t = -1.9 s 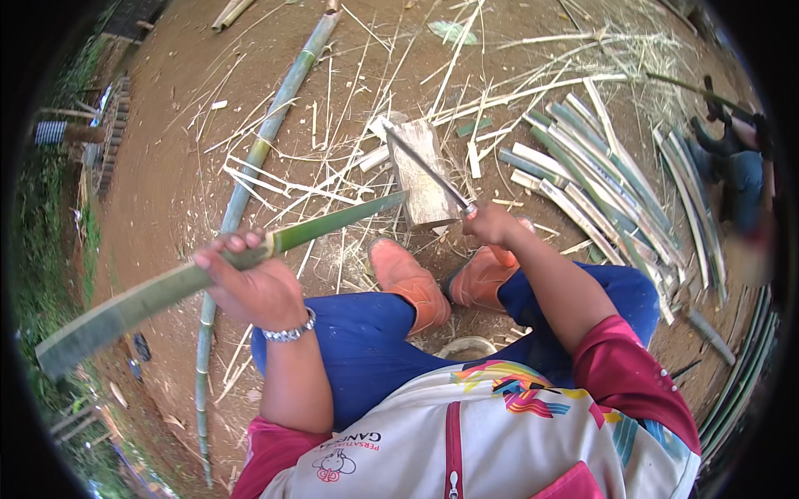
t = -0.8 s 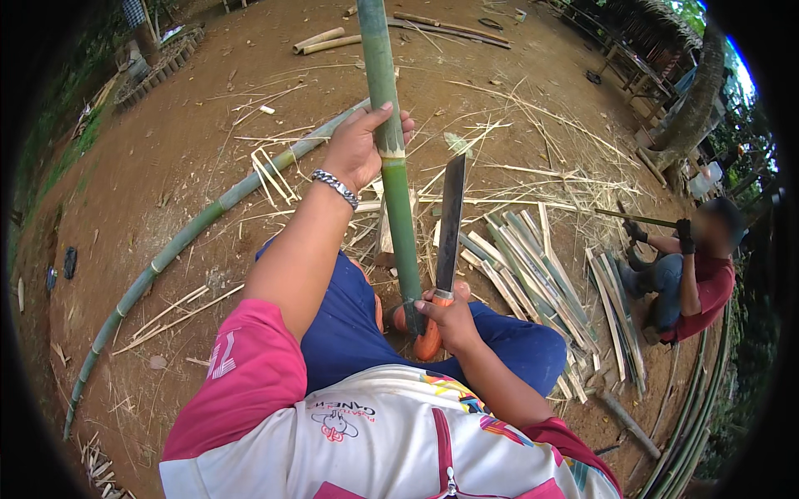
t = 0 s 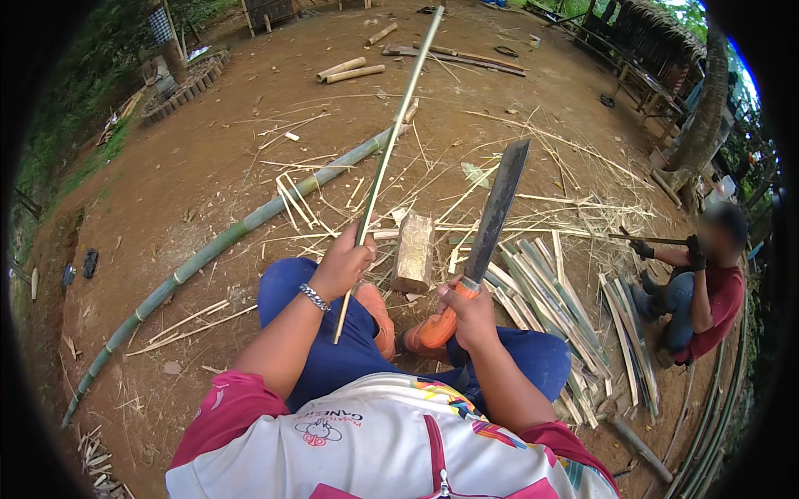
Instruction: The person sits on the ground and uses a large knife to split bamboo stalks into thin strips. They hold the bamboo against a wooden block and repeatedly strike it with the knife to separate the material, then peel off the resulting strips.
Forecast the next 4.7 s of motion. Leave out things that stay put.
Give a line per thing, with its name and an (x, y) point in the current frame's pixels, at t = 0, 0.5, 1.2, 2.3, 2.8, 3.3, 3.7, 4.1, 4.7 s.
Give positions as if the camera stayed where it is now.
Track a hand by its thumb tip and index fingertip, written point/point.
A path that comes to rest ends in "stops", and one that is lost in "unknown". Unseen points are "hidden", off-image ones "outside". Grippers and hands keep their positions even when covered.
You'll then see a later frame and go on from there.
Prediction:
split bamboo strip, green outside and pale inside: (382, 168) (426, 252) (366, 291) (384, 234) (407, 237) (410, 246) (409, 248) stops
machete with orange handle: (492, 225) (435, 223) (383, 278) (418, 263) (374, 251) (367, 252) (392, 249) (370, 253) (376, 249)
left hand: (370, 253)/(373, 219) (375, 331)/(376, 309) (338, 318)/(349, 316) (304, 221)/(316, 215) (343, 263)/(343, 263) (358, 287)/(346, 284) (359, 296)/(347, 290) (359, 301)/(350, 296) (346, 290)/(338, 290)
right hand: (441, 290)/(452, 284) (454, 292)/(466, 280) (430, 330)/(435, 317) (430, 324)/(440, 315) (410, 301)/(417, 292) (418, 301)/(419, 290) (424, 296)/(422, 287) (420, 300)/(418, 288) (418, 299)/(414, 291)

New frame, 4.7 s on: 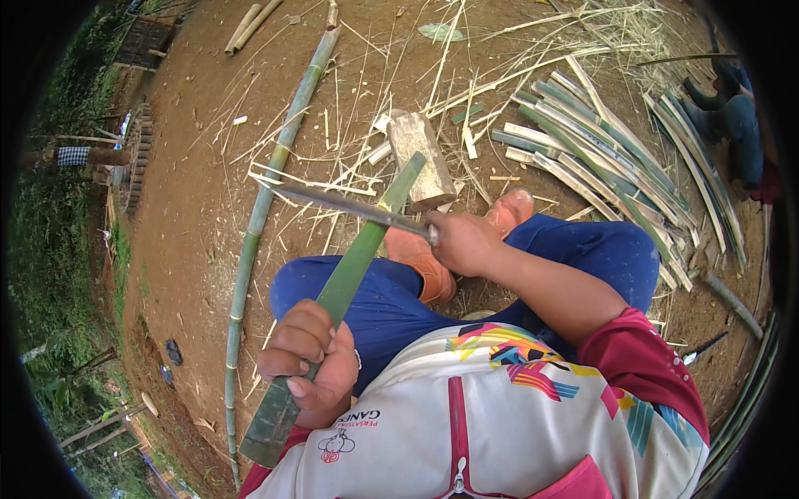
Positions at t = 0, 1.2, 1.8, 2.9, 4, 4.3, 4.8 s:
machete with orange handle: (358, 210) (367, 205) (369, 198) (351, 218) (391, 189) (411, 176) (351, 213)
left hand: (300, 388)/(303, 368) (318, 401)/(318, 376) (291, 395)/(303, 366) (312, 455)/(312, 362) (300, 454)/(303, 361) (292, 455)/(298, 357) (279, 443)/(287, 353)
right hand: (438, 240)/(431, 230) (440, 238)/(434, 224) (439, 237)/(435, 226) (442, 245)/(436, 231) (449, 229)/(446, 217) (463, 212)/(462, 202) (436, 245)/(429, 232)

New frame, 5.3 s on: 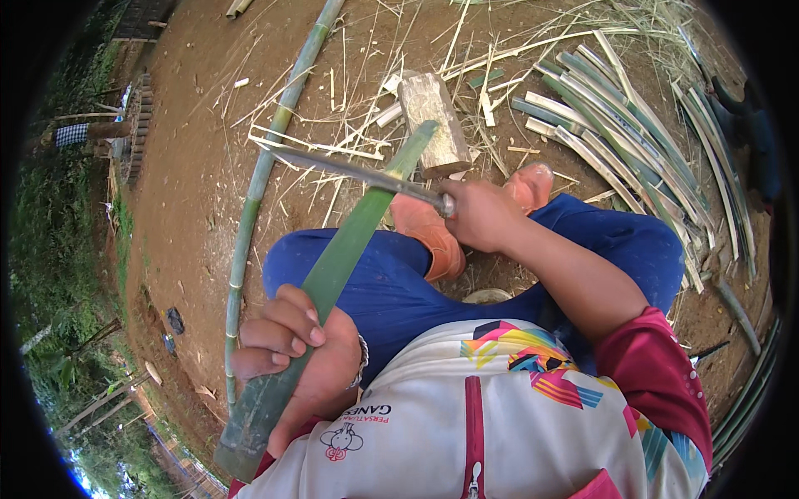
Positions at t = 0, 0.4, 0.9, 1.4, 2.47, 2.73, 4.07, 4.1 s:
split bamboo strip, green outside and pale inside: (353, 232) (350, 230) (356, 232) (360, 232) (367, 223) (363, 218) (320, 216) (321, 215)
machete with orange handle: (365, 175) (377, 163) (377, 162) (389, 160) (425, 139) (396, 148) (386, 129) (390, 129)
left hand: (280, 461)/(276, 361) (274, 459)/(271, 361) (280, 462)/(275, 360) (282, 461)/(278, 361) (283, 465)/(279, 362) (271, 462)/(274, 357) (164, 310)/(198, 278) (166, 313)/(199, 279)
right hand: (452, 220)/(448, 200) (453, 215)/(455, 200) (453, 214)/(451, 197) (455, 220)/(454, 203) (467, 194)/(468, 184) (460, 200)/(462, 190) (459, 199)/(464, 181) (460, 199)/(465, 182)

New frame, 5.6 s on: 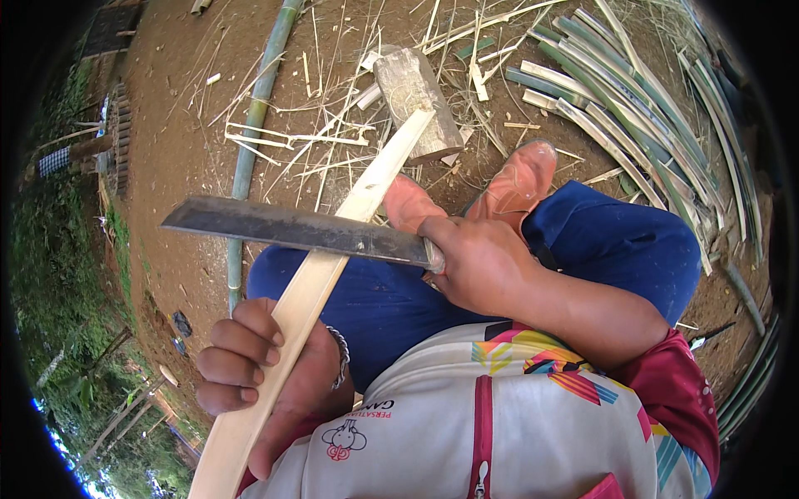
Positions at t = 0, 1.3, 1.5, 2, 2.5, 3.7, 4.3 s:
split bamboo strip, green outside and pale inside: (346, 222) (351, 191) (353, 193) (351, 209) (349, 208) (346, 202) (342, 206)
machete with orange handle: (312, 232) (306, 212) (312, 203) (326, 192) (322, 197) (325, 190) (290, 233)
left hand: (272, 487)/(247, 397) (242, 467)/(235, 347) (250, 468)/(239, 353) (257, 478)/(243, 362) (253, 477)/(243, 361) (240, 455)/(237, 361) (246, 469)/(238, 360)
right hand: (440, 267)/(434, 243) (445, 261)/(444, 235) (448, 254)/(442, 223) (445, 247)/(442, 222) (443, 247)/(441, 220) (447, 238)/(442, 210) (433, 274)/(428, 242)

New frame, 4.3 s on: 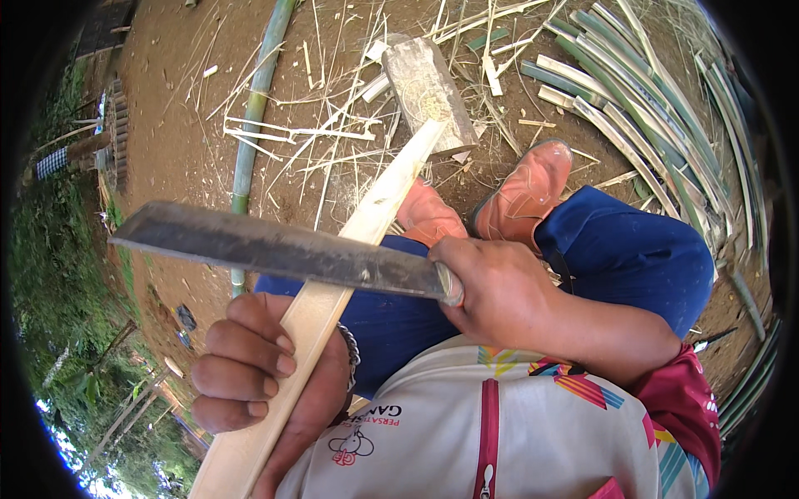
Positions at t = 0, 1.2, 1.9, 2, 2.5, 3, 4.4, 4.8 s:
split bamboo strip, green outside and pale inside: (357, 235) hidden (363, 231) (364, 235) (367, 227) (368, 224) (359, 204) (358, 200)
machete with orange handle: (297, 253) (306, 236) (313, 229) (346, 186) (367, 169) (372, 164) (402, 145) (417, 130)
right hand: (451, 294)/(446, 262) (450, 287)/(444, 250) (461, 266)/(453, 233) (461, 246)/(458, 217) (473, 235)/(468, 210) (483, 218)/(479, 202) (491, 196)/(488, 176) (494, 178)/(490, 162)

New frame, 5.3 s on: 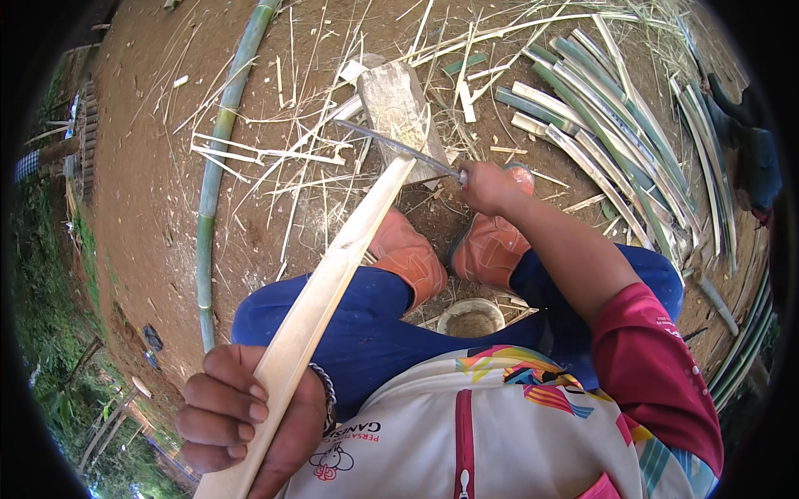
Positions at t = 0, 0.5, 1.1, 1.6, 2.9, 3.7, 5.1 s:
split bamboo strip, green outside and pale inside: (346, 249) (333, 276) (335, 294) (331, 302) (332, 287) (335, 274) (329, 255)
machete with orange handle: (403, 150) (402, 141) (275, 289) (289, 255) (296, 240) (323, 191) (397, 126)
left hand: outside/(240, 453) outside/(249, 453) outside/(272, 467) outside/(266, 461) outside/(265, 458) outside/(249, 456) (259, 481)/(230, 443)
right hand: (470, 191)/(467, 180) (465, 194)/(466, 182) (422, 330)/(417, 305) (424, 306)/(420, 279) (423, 294)/(418, 266) (431, 250)/(426, 228) (454, 182)/(456, 171)

